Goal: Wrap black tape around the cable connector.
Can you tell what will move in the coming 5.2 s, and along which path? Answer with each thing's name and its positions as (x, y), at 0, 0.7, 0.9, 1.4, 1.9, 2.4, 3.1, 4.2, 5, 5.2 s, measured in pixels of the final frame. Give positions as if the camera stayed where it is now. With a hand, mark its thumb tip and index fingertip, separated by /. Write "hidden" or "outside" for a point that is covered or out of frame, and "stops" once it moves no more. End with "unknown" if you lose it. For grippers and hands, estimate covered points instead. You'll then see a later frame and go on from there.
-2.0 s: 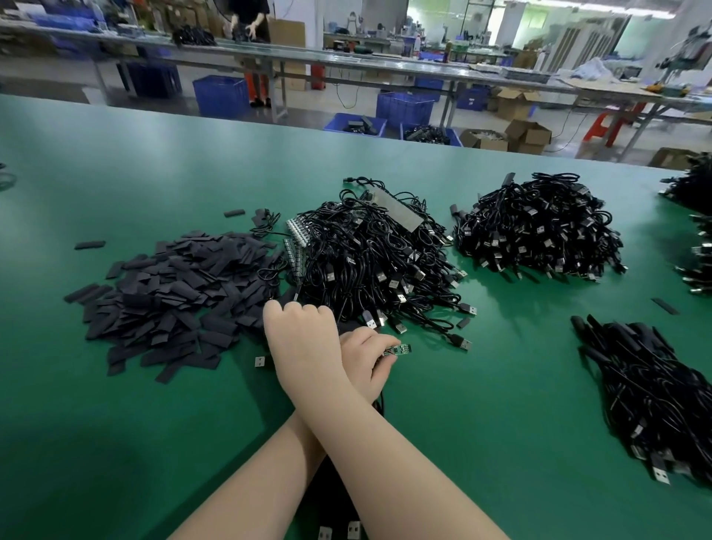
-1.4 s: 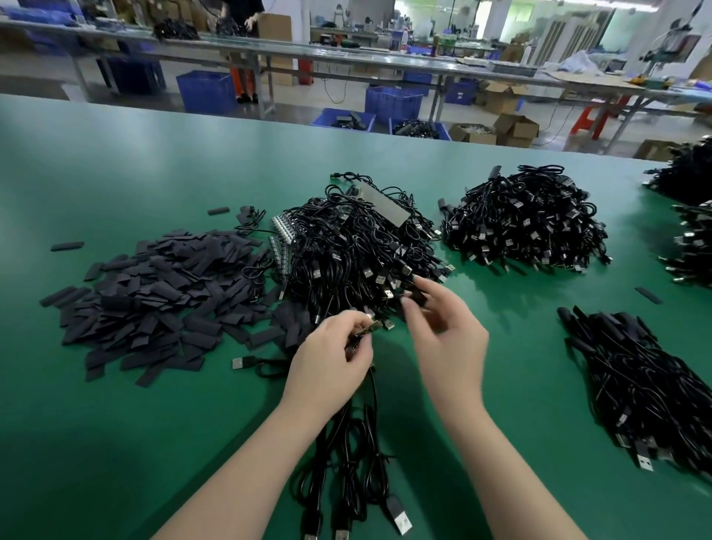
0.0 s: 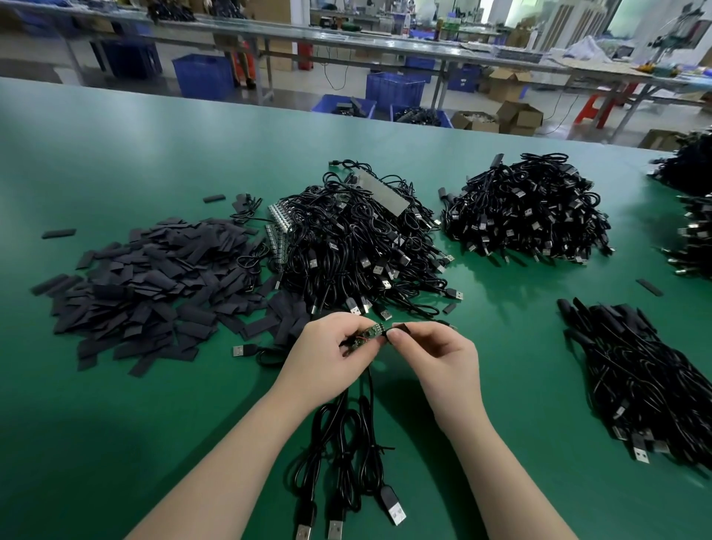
left hand: (382, 337)/(387, 335) (379, 344)/(387, 325) (377, 340)/(388, 319) (383, 343)/(385, 327) (385, 342)/(384, 328) (383, 348)/(391, 332) (392, 351)/(400, 331) (377, 344)/(387, 327) (382, 336)/(387, 322) (382, 335)/(385, 322)
right hand: (388, 336)/(392, 331) (396, 331)/(400, 336) (392, 333)/(401, 341) (391, 342)/(396, 333) (394, 340)/(396, 333) (393, 346)/(395, 337) (391, 345)/(393, 337) (391, 332)/(391, 321) (395, 326)/(402, 315) (399, 326)/(403, 315)

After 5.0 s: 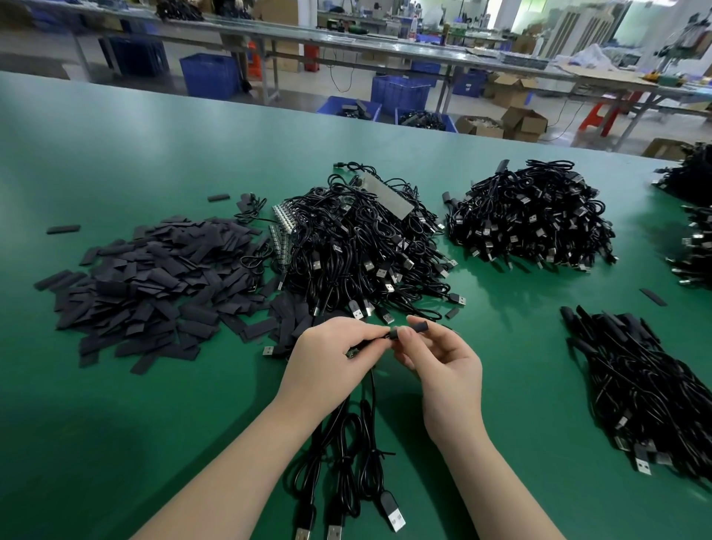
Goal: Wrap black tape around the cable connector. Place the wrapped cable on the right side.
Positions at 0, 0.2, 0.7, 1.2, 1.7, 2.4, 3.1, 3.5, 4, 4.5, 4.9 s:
black USB cable with small circuit board: (358, 347) (358, 348) (360, 346) (362, 350) (358, 348) (360, 351) (363, 350) (375, 344) (515, 331) (596, 379) hidden
flat black sleeve: (409, 330) (410, 328) (411, 328) (418, 325) (408, 328) (389, 340) (402, 325) (412, 328) (624, 255) (570, 319) hidden
left hand: (384, 340)/(390, 326) (384, 340)/(388, 327) (383, 341)/(387, 328) (389, 344)/(390, 332) (385, 342)/(390, 325) (389, 346)/(397, 307) (385, 349)/(392, 318) (360, 338)/(383, 317) (390, 331)/(384, 284) (332, 312)/(334, 268) (334, 311)/(337, 315)
right hand: (398, 331)/(405, 320) (402, 330)/(406, 319) (400, 331)/(406, 322) (409, 328)/(411, 318) (395, 332)/(401, 319) (391, 335)/(407, 299) (403, 335)/(398, 341) (372, 340)/(369, 349) (568, 274)/(561, 282) (585, 313)/(585, 319) (346, 343)/(364, 329)

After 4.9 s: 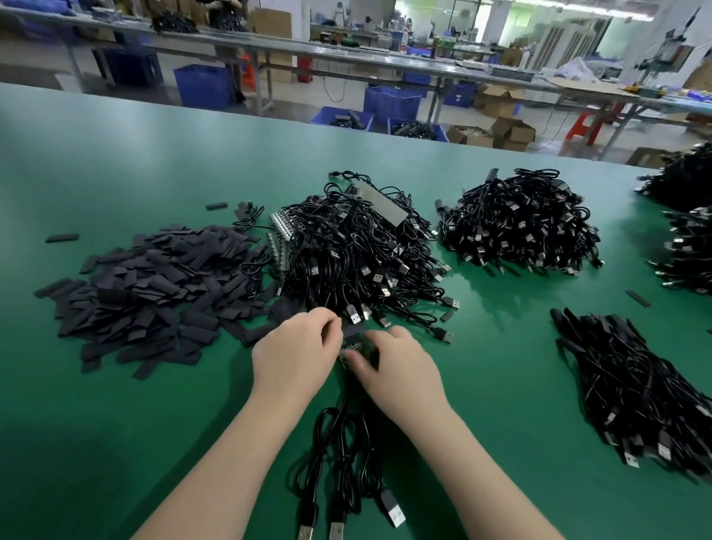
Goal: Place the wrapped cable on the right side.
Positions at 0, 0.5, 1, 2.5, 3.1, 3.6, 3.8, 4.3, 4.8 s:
black USB cable with small circuit board: (317, 454) (319, 444) (322, 434) (309, 373) (310, 339) (309, 383) (317, 380) (306, 388) (309, 398)
pair of black USB cables on joined circuit boards: (357, 448) (364, 447) (366, 441) (374, 435) (373, 440) (370, 459) (370, 458) (370, 460) (360, 476)
left hand: (332, 314)/(336, 318) (376, 326)/(380, 333) (382, 341)/(385, 335) (291, 276)/(301, 279) (277, 264)/(294, 266) (288, 268)/(301, 275) (291, 270)/(302, 277) (297, 271)/(306, 277) (350, 302)/(353, 314)
right hand: (345, 346)/(361, 332) (377, 332)/(388, 327) (386, 333)/(389, 328) (390, 344)/(390, 333) (342, 368)/(345, 345) (328, 383)/(327, 384) (340, 367)/(338, 370) (319, 394)/(320, 393) (298, 422)/(298, 419)

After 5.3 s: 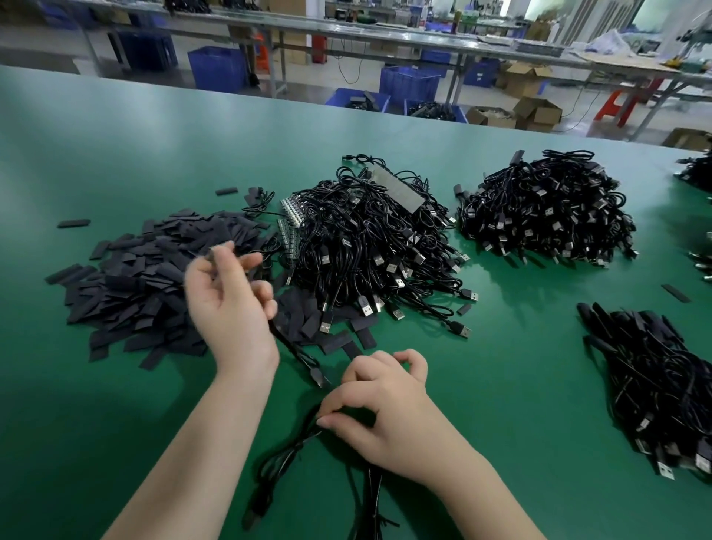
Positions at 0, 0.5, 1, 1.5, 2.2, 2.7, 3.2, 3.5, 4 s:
black USB cable with small circuit board: (284, 340) (268, 360) (257, 361) (363, 337) (359, 335) (359, 333) (363, 336) stops
flat black sleeve: hidden hidden hidden (410, 328) (407, 327) (411, 324) (423, 319) (419, 322) (417, 324)
pair of black USB cables on joined circuit boards: (369, 473) (389, 458) stops
left hand: (218, 249)/(232, 250) (382, 309)/(386, 281) (358, 294)/(364, 276) (404, 343)/(402, 322) (399, 333)/(405, 327) (402, 338)/(408, 319) (396, 334)/(405, 321) (391, 331)/(405, 323) (396, 340)/(405, 322)
right hand: (318, 416)/(318, 412) (374, 352)/(364, 342) (355, 322)/(352, 324) (408, 331)/(413, 316) (409, 331)/(402, 312) (408, 326)/(406, 319) (423, 319)/(421, 319) (415, 325)/(420, 323) (413, 327)/(418, 322)

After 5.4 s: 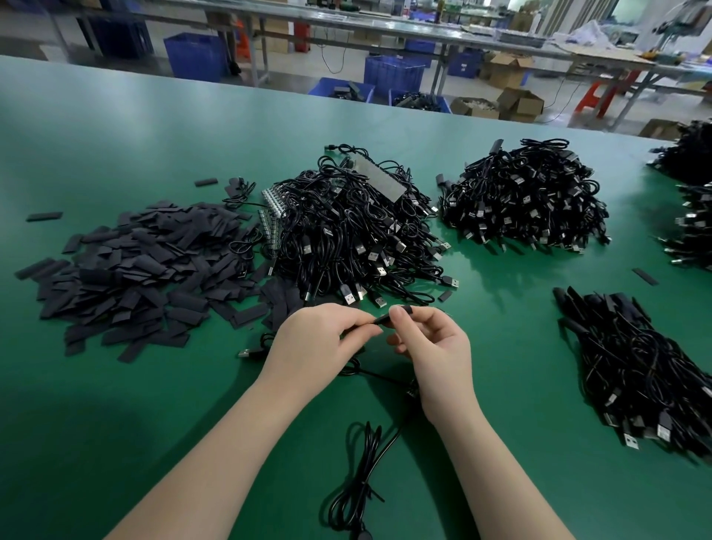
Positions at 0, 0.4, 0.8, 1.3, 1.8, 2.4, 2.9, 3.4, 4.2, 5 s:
black USB cable with small circuit board: (349, 331) (350, 328) (366, 323) (350, 320) (353, 320) (350, 329) (352, 328) (353, 328) (355, 331) (354, 337)
left hand: (377, 325)/(380, 319) (373, 321)/(377, 314) (374, 325)/(373, 315) (373, 313)/(382, 308) (370, 318)/(379, 304) (378, 319)/(382, 313) (374, 319)/(381, 303) (374, 320)/(380, 304) (382, 321)/(386, 301) (386, 325)/(388, 302)
right hand: (391, 311)/(395, 315) (392, 308)/(394, 313) (389, 312)/(391, 314) (382, 317)/(384, 301) (390, 315)/(392, 298) (391, 314)/(391, 306) (385, 311)/(405, 280) (388, 308)/(411, 272) (408, 303)/(411, 299) (410, 301)/(411, 293)

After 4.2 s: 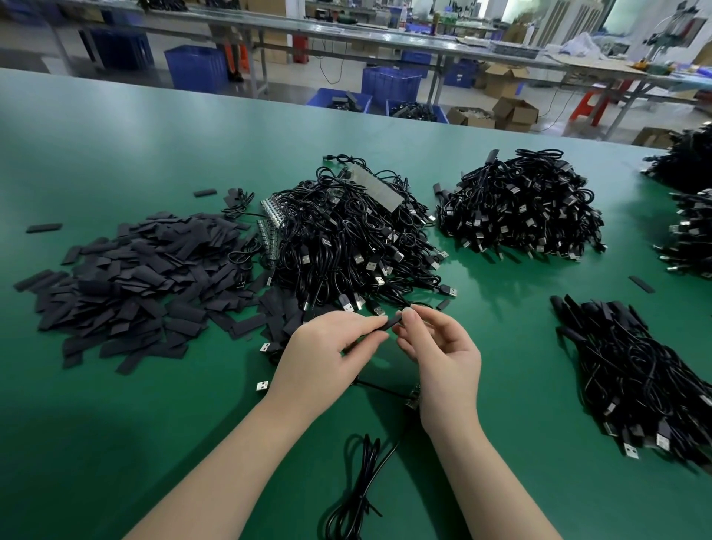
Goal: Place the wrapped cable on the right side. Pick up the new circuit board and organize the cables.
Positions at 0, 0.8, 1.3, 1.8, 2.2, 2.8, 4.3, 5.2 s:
black USB cable with small circuit board: (354, 343) (353, 348) (351, 344) (369, 330) (373, 329) (630, 356) hidden hidden
flat black sleeve: (393, 321) (394, 322) (390, 316) (425, 305) (422, 301) (622, 314) hidden hidden
pair of black USB cables on joined circuit boards: (372, 453) (372, 453) (372, 453) (372, 453) (372, 453) (372, 453) (356, 424) (356, 433)
left hand: (381, 332)/(384, 312) (385, 337)/(386, 314) (367, 327)/(380, 327) (381, 344)/(376, 310) (382, 338)/(376, 320) (335, 297)/(344, 287) (368, 327)/(367, 315) (376, 333)/(378, 336)
right hand: (407, 314)/(409, 310) (408, 313)/(409, 305) (376, 325)/(393, 294) (415, 317)/(428, 301) (397, 313)/(387, 316) (615, 318)/(634, 333) (379, 319)/(380, 307) (377, 326)/(375, 324)

